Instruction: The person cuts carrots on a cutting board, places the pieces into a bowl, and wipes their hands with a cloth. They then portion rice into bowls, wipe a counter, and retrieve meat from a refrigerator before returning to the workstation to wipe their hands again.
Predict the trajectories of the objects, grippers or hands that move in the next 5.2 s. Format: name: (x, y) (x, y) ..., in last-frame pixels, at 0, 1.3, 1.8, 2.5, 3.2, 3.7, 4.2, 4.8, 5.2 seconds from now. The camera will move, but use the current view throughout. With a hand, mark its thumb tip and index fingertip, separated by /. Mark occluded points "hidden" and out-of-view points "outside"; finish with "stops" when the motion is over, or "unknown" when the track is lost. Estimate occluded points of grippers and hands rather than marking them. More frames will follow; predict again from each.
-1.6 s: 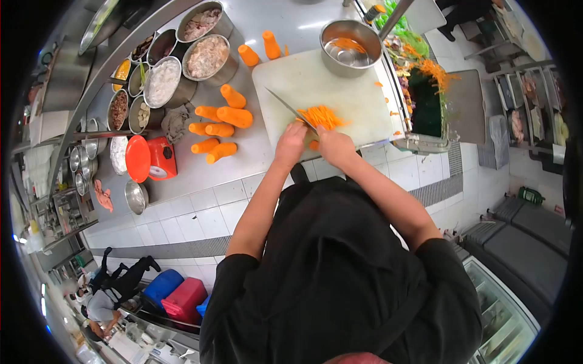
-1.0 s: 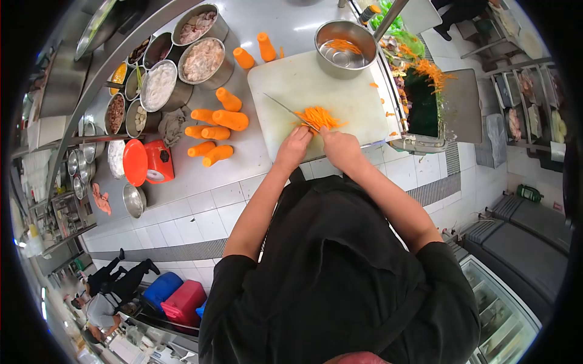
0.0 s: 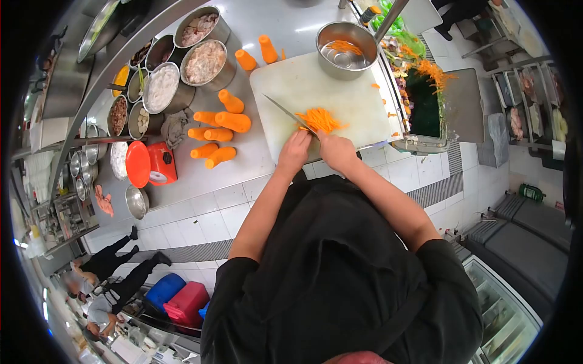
kitchen knife with yellow handle: (291, 114) (337, 125) (348, 121) (339, 120) (375, 89) (380, 111) (323, 113) (325, 122) (325, 122)
pile of julienned carrot: (320, 120) (323, 118) (326, 122) (325, 117) (349, 40) (351, 51) stops
left hand: (306, 142)/(310, 136) (323, 113)/(310, 104) (320, 104)/(319, 102) (333, 112)/(316, 98) (360, 31)/(358, 26) (312, 80)/(311, 59) (330, 363)/(333, 353) outside (242, 321)/(230, 319)
right hand: (326, 143)/(326, 139) (358, 154)/(360, 154) (371, 148)/(375, 146) (358, 148)/(363, 149) (389, 111)/(394, 116) (412, 141)/(413, 132) (357, 136)/(352, 126) (254, 276)/(243, 274) (237, 307)/(226, 306)

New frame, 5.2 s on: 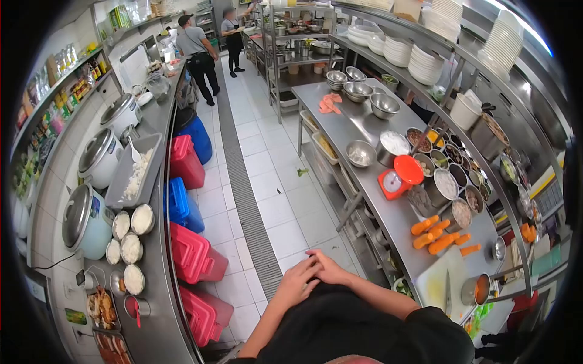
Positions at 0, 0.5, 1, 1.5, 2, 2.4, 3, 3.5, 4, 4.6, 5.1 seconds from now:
empty steel bowl: (355, 74) (355, 74) (355, 74) (355, 74) (355, 74) (355, 74) (352, 69) (284, 72) (248, 72) (209, 118) hidden
left hand: (317, 279)/(317, 264) (268, 224)/(278, 227) (239, 175)/(249, 178) (222, 157)/(231, 165) (226, 183)/(225, 185) (251, 154)/(249, 158) (248, 148)/(245, 151) (275, 77)/(274, 81) (240, 78)/(236, 76) (186, 137)/(186, 141) (147, 226)/(152, 239)
right hand: (310, 268)/(306, 254) (313, 238)/(317, 240) (306, 218)/(310, 220) (290, 210)/(291, 211) (293, 130)/(296, 131) (323, 79)/(325, 78) (349, 69)/(352, 71) (286, 78)/(286, 77) (248, 83)/(245, 79) (222, 123)/(219, 123) (299, 101)/(300, 93)

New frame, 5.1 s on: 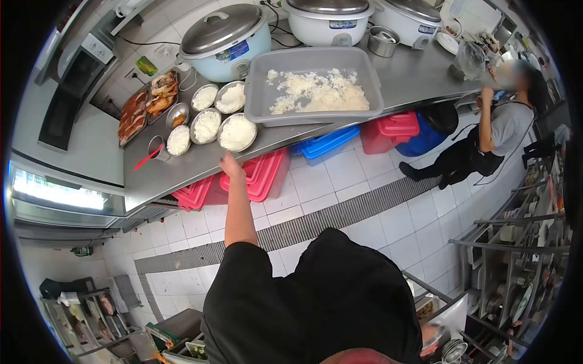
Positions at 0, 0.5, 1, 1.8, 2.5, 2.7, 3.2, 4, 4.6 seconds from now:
steel bowl of rice: (231, 97) (231, 97) (231, 97) (209, 92) (300, 170) (252, 171) (178, 134) (468, 197) (506, 225)
left hand: (229, 146)/(224, 151) (227, 128)/(221, 126) (229, 112)/(225, 111) (201, 103)/(197, 110) (279, 191)/(277, 197) (238, 196)/(240, 201) (165, 158)/(165, 167) (444, 174)/(441, 171) (449, 176)/(443, 176)
right hand: (431, 321)/(442, 321) (413, 342)/(424, 342) (409, 358)/(414, 360) (458, 309)/(465, 308) (308, 192)/(300, 189) (273, 175)/(267, 173) (231, 124)/(227, 119) (457, 217)/(454, 215) (495, 240)/(495, 244)

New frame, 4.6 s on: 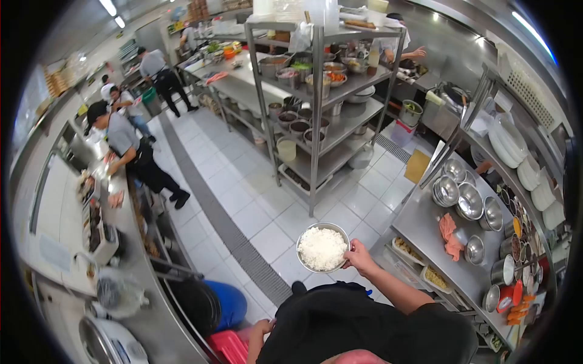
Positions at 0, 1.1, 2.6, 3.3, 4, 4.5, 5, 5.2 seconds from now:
steel bowl of rice: (322, 248) (234, 114) (244, 77) (281, 79) stops
salmon-pink cloth: (216, 77) (216, 77) (238, 73) (240, 67) (241, 78) (229, 82) stops
white oval plate: hidden hidden (253, 28) (253, 28) (253, 28) (257, 28) (239, 53) (245, 70)
left hand: (276, 316)/(275, 314) (208, 223)/(209, 231) (239, 72)/(242, 68) (238, 61)/(239, 61) (239, 73)/(240, 73) (223, 78)/(227, 76) (238, 67)/(239, 68) (245, 63)/(247, 64)
right hand: (344, 253)/(346, 247) (243, 115)/(245, 114) (241, 77)/(244, 77) (263, 82)/(264, 83) (242, 35)/(244, 30) (250, 28)/(254, 26) (230, 43)/(236, 43) (237, 69)/(239, 68)

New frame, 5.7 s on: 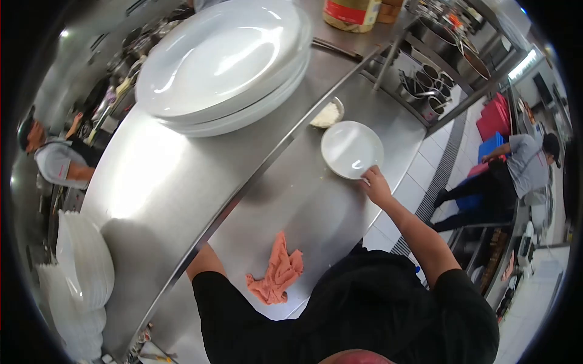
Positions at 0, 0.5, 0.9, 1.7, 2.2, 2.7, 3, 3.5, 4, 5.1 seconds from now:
steel bowl with yellow residue: (183, 246) (186, 233) (426, 194) (516, 172) (506, 188) (509, 104) (505, 68) (492, 9) hidden hidden
empty steel bowl: hidden hidden hidden (479, 133) (477, 100) (468, 61) (449, 29) (446, 22) (456, 50) (466, 47)
salmon-pink cloth: hidden hidden hidden (446, 42) (446, 42) (446, 42) (446, 42) (446, 42) (446, 42) (469, 50)
left hand: (160, 206)/(163, 200) (165, 233)/(162, 228) (382, 207)/(379, 199) (478, 137)/(473, 128) (477, 103)/(471, 97) (467, 63)/(464, 56) (449, 31)/(445, 26) (445, 23)/(445, 23) (462, 54)/(455, 52) (470, 51)/(466, 44)
right hand: (361, 180)/(365, 175) (385, 199)/(382, 187) (447, 199)/(443, 194) (513, 185)/(516, 186) (503, 198)/(501, 197) (509, 111)/(508, 112) (503, 74)/(506, 75) (496, 16)/(497, 15) outside (468, 50)/(466, 49)

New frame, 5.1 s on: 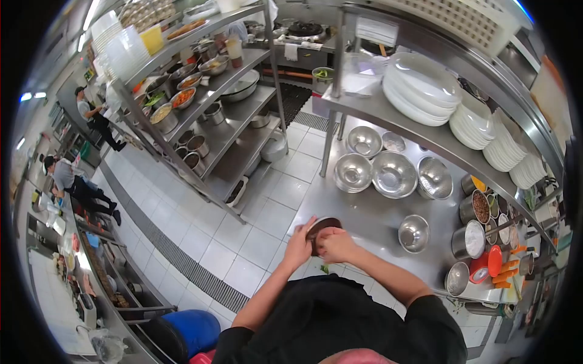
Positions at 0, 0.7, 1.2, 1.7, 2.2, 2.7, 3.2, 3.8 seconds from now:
empty steel bowl: (323, 232) (220, 231) (145, 234) (130, 250) (101, 191) (112, 214) (101, 176) (95, 164)
salmon-pink cloth: (321, 242) (314, 229) hidden hidden hidden hidden hidden hidden
left hand: (305, 239)/(310, 214) (199, 267)/(199, 256) (144, 252)/(152, 253) (129, 250)/(132, 250) (98, 196)/(97, 197) (114, 210)/(116, 213) (99, 178)/(99, 182) (93, 165)/(94, 166)
right hand: (325, 246)/(324, 240) (226, 231)/(225, 226) (148, 221)/(148, 223) (134, 202)/(138, 202) (145, 165)/(145, 167) (112, 142)/(113, 142) (104, 123)/(105, 123) (105, 104)/(106, 104)

